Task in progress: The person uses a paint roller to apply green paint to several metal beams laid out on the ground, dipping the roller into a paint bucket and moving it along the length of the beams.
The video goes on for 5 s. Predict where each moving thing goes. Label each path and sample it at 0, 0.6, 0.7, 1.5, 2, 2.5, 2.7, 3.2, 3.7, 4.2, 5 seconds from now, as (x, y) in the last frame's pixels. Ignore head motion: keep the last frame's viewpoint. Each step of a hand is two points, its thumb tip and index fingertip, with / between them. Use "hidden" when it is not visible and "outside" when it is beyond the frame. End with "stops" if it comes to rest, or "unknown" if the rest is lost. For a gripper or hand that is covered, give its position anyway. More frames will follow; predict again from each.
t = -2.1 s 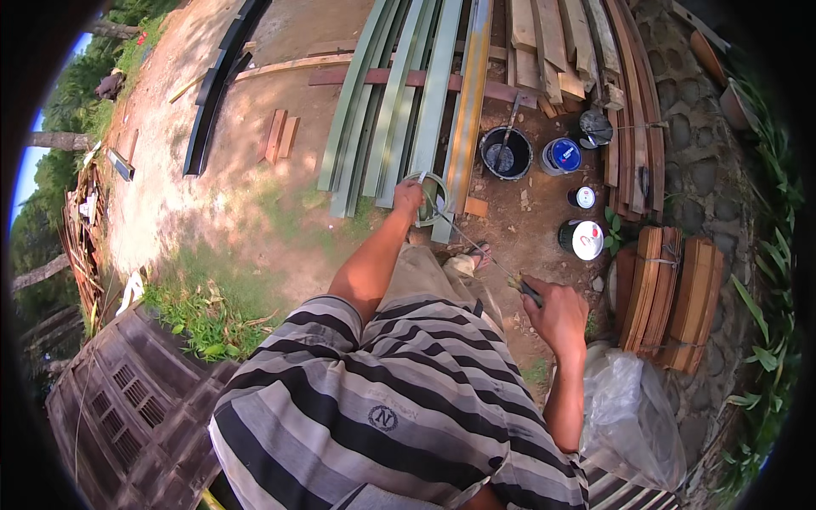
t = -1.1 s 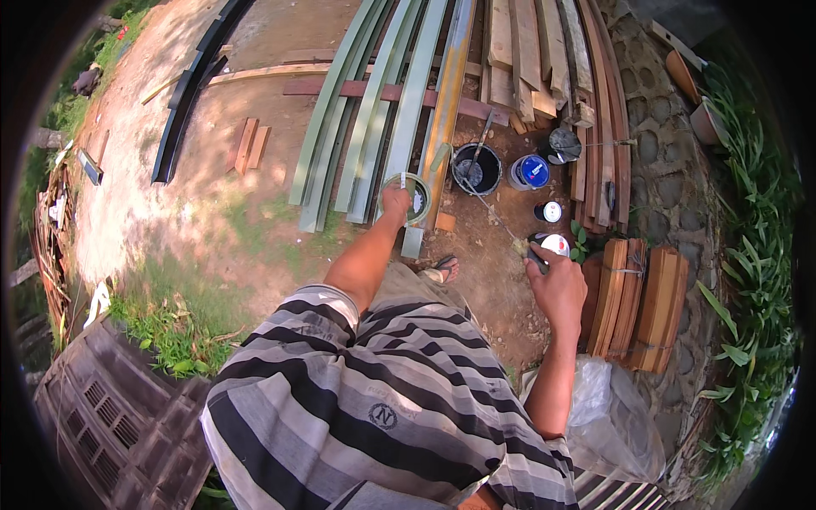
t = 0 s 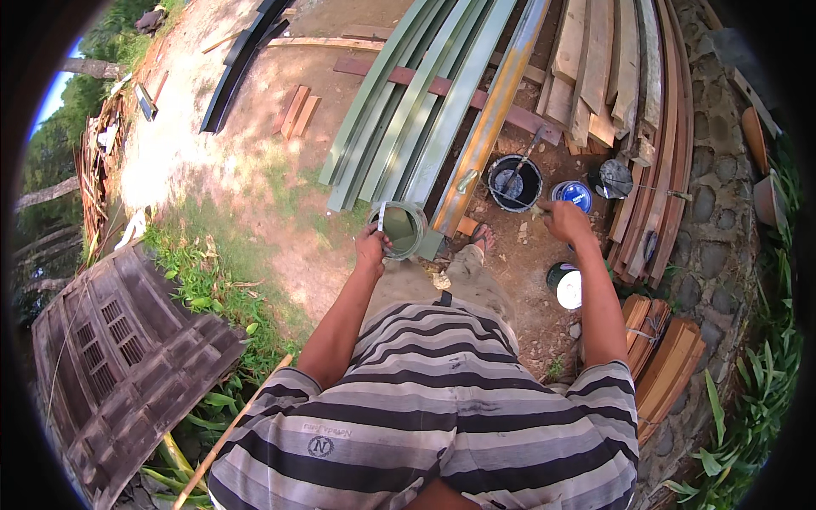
small bucket of green paint: (399, 229) (420, 231) (419, 233) (415, 236) (412, 238) (400, 243) (396, 242) (397, 237) (403, 238) (410, 239) (417, 237)
long-handled paint roller: (510, 199) (521, 179) (519, 179) (508, 183) (507, 193) (490, 225) (492, 215) (486, 219) (489, 218) (490, 220) (500, 252)
left hand: (382, 231)/(383, 222) (396, 235)/(396, 226) (396, 238)/(396, 230) (395, 238)/(392, 230) (395, 245)/(393, 237) (382, 245)/(380, 237) (379, 245)/(379, 237) (382, 240)/(382, 231) (387, 241)/(387, 232) (393, 241)/(392, 233) (404, 234)/(403, 224)
right hand: (549, 217)/(542, 207) (561, 190)/(559, 183) (559, 189)/(560, 182) (548, 197)/(543, 192) (544, 210)/(542, 204) (519, 260)/(517, 251) (523, 251)/(519, 244) (511, 255)/(510, 252) (522, 241)/(524, 241) (520, 241)/(524, 239) (614, 306)/(600, 280)

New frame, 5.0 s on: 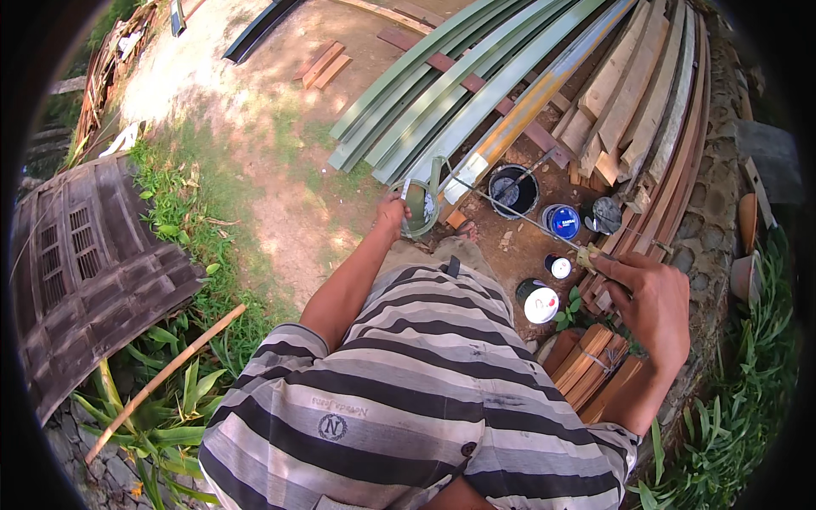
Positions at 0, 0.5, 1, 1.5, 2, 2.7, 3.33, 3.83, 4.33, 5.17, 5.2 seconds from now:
small bucket of green paint: (416, 209) (415, 202) (417, 209) (417, 216) (430, 217) (425, 211) (432, 199) (445, 190) (445, 193) (416, 218) (415, 219)
long-handled paint roller: (523, 219) (490, 230) (453, 215) (461, 218) (466, 220) (464, 216) (509, 217) (541, 222) (567, 199) (528, 169) (527, 169)
left hand: (404, 203)/(405, 194) (405, 193)/(411, 187) (411, 209)/(420, 204) (410, 213)/(419, 209) (420, 212)/(430, 208) (416, 208)/(424, 201) (418, 189)/(425, 183) (434, 177)/(440, 172) (433, 183)/(439, 178) (400, 218)/(404, 209) (399, 219)/(402, 210)
right hand: (614, 288)/(605, 263) (547, 260)/(530, 240) (463, 223)/(472, 227) (487, 216)/(491, 217) (482, 221)/(485, 225) (485, 214)/(488, 214) (558, 238)/(562, 242) (591, 264)/(581, 244) (619, 253)/(615, 233) (568, 179)/(568, 170) (569, 178)/(568, 170)

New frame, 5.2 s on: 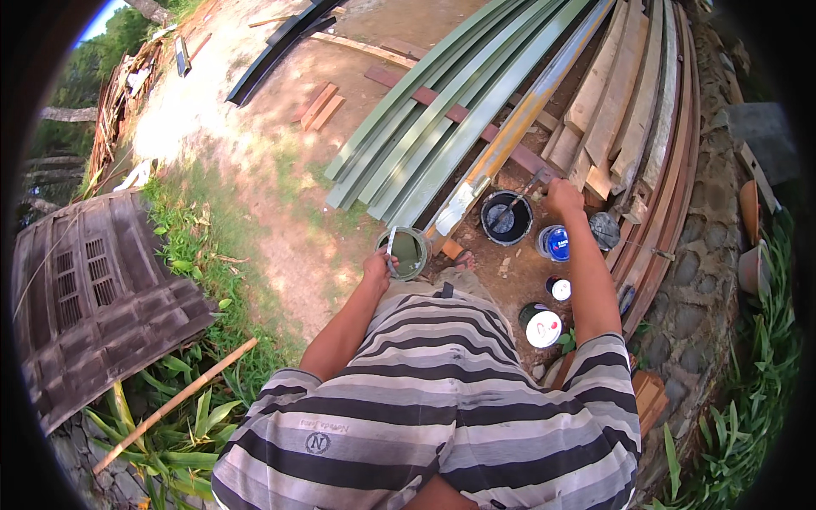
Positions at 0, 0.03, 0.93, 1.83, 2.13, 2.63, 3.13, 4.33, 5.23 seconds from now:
long-handled paint roller: (506, 194) (505, 194) (521, 192) (508, 201) (509, 205) (499, 214) (490, 222) (482, 225) (476, 237)
right hand: (547, 198)/(546, 190) (547, 197)/(547, 189) (557, 207)/(567, 199) (535, 214)/(547, 206) (536, 216)/(548, 207) (534, 227)/(534, 219) (520, 236)/(521, 227) (511, 242)/(513, 232) (503, 258)/(505, 249)

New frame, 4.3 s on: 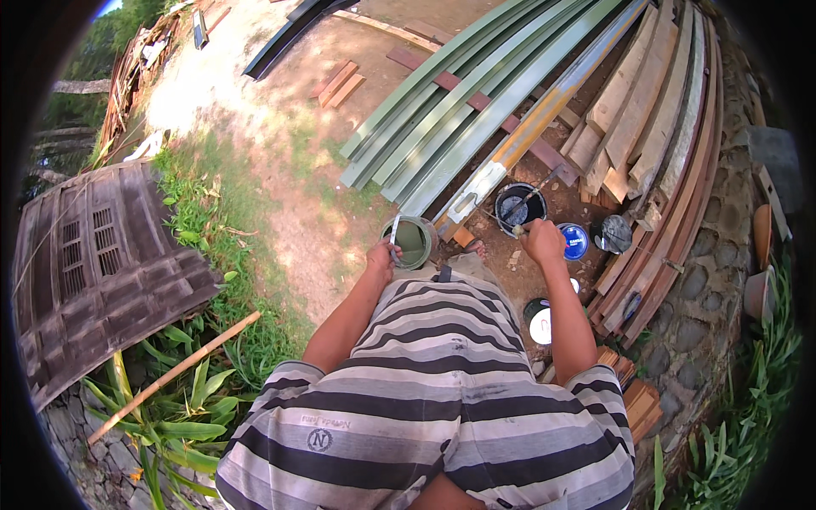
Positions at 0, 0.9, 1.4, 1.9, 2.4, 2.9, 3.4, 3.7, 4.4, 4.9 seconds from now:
small bucket of green paint: (409, 242) (412, 242) (412, 237) (413, 229) (408, 241) (411, 240) (420, 229) (430, 223) (418, 232) (364, 238)
long-handled paint roller: (497, 218) (490, 229) (512, 231) (474, 254) (418, 250) (432, 252) (465, 255) (484, 258) (504, 227) (491, 225)
left hand: (391, 246)/(394, 236) (391, 245)/(396, 235) (397, 235)/(403, 226) (396, 228)/(401, 217) (399, 246)/(407, 236) (400, 239)/(406, 229) (408, 223)/(413, 217) (418, 214)/(424, 210) (400, 229)/(405, 220) (333, 240)/(339, 237)
right hand: (525, 238)/(527, 228) (516, 254)/(518, 244) (590, 283)/(590, 258) (530, 279)/(518, 265) (431, 264)/(437, 268) (464, 257)/(466, 256) (521, 291)/(514, 269) (541, 309)/(541, 283) (544, 258)/(544, 244) (517, 250)/(519, 244)

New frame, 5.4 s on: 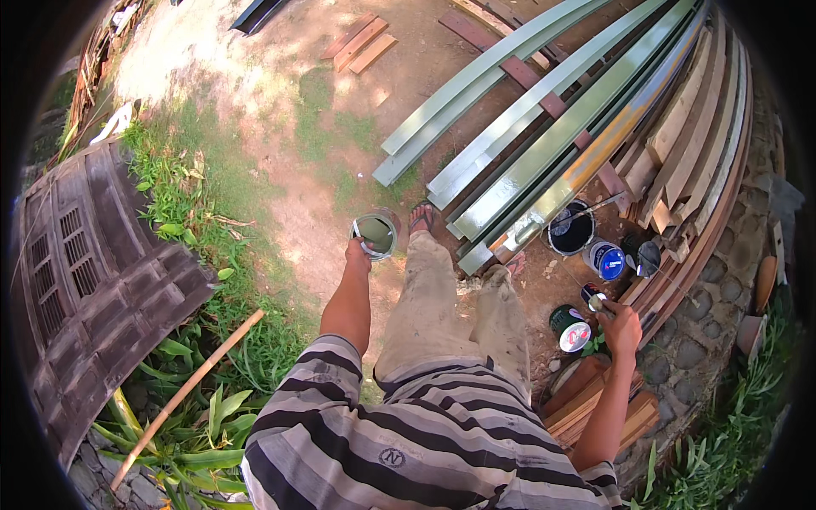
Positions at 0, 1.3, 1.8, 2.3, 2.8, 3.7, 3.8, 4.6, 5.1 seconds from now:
small bucket of green paint: (375, 235) (367, 205) stops
long-handled paint roller: (595, 295) (564, 270) (535, 335) (521, 335) (502, 323) (477, 275) (482, 264) (497, 240) (494, 244)
left hand: (359, 236)/(363, 236) (410, 312)/(412, 296) (388, 386)/(394, 365) (347, 420)/(329, 406) unknown
right hand: (602, 317)/(609, 303) (590, 302)/(591, 297) (547, 368)/(546, 361) (511, 372)/(519, 359) (480, 361)/(487, 349) (457, 293)/(461, 285) (467, 275)/(466, 271) (482, 233)/(475, 231) (479, 238)/(474, 234)

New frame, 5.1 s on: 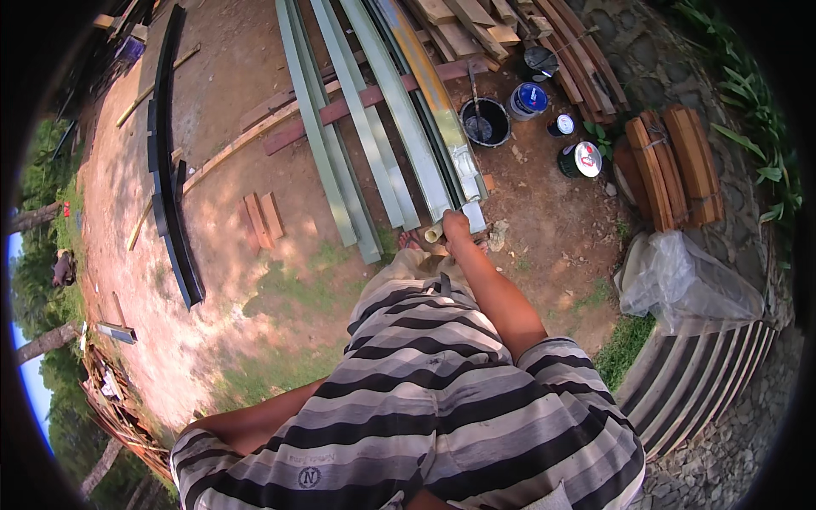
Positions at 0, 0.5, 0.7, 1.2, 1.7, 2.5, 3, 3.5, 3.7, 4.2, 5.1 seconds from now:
long-handled paint roller: (455, 200) (458, 209) (467, 213) (478, 232) (474, 250) (458, 250) (450, 234) (469, 264) (470, 270) (470, 266) (455, 217)
right hand: (445, 210)/(441, 212) (443, 223)/(448, 219) (454, 245)/(465, 233) (476, 280)/(480, 266) (468, 307)/(474, 290) (435, 297)/(451, 280) (433, 281)/(446, 262) (456, 312)/(468, 291) (457, 317)/(469, 298) (458, 315)/(467, 298) (445, 263)/(453, 248)

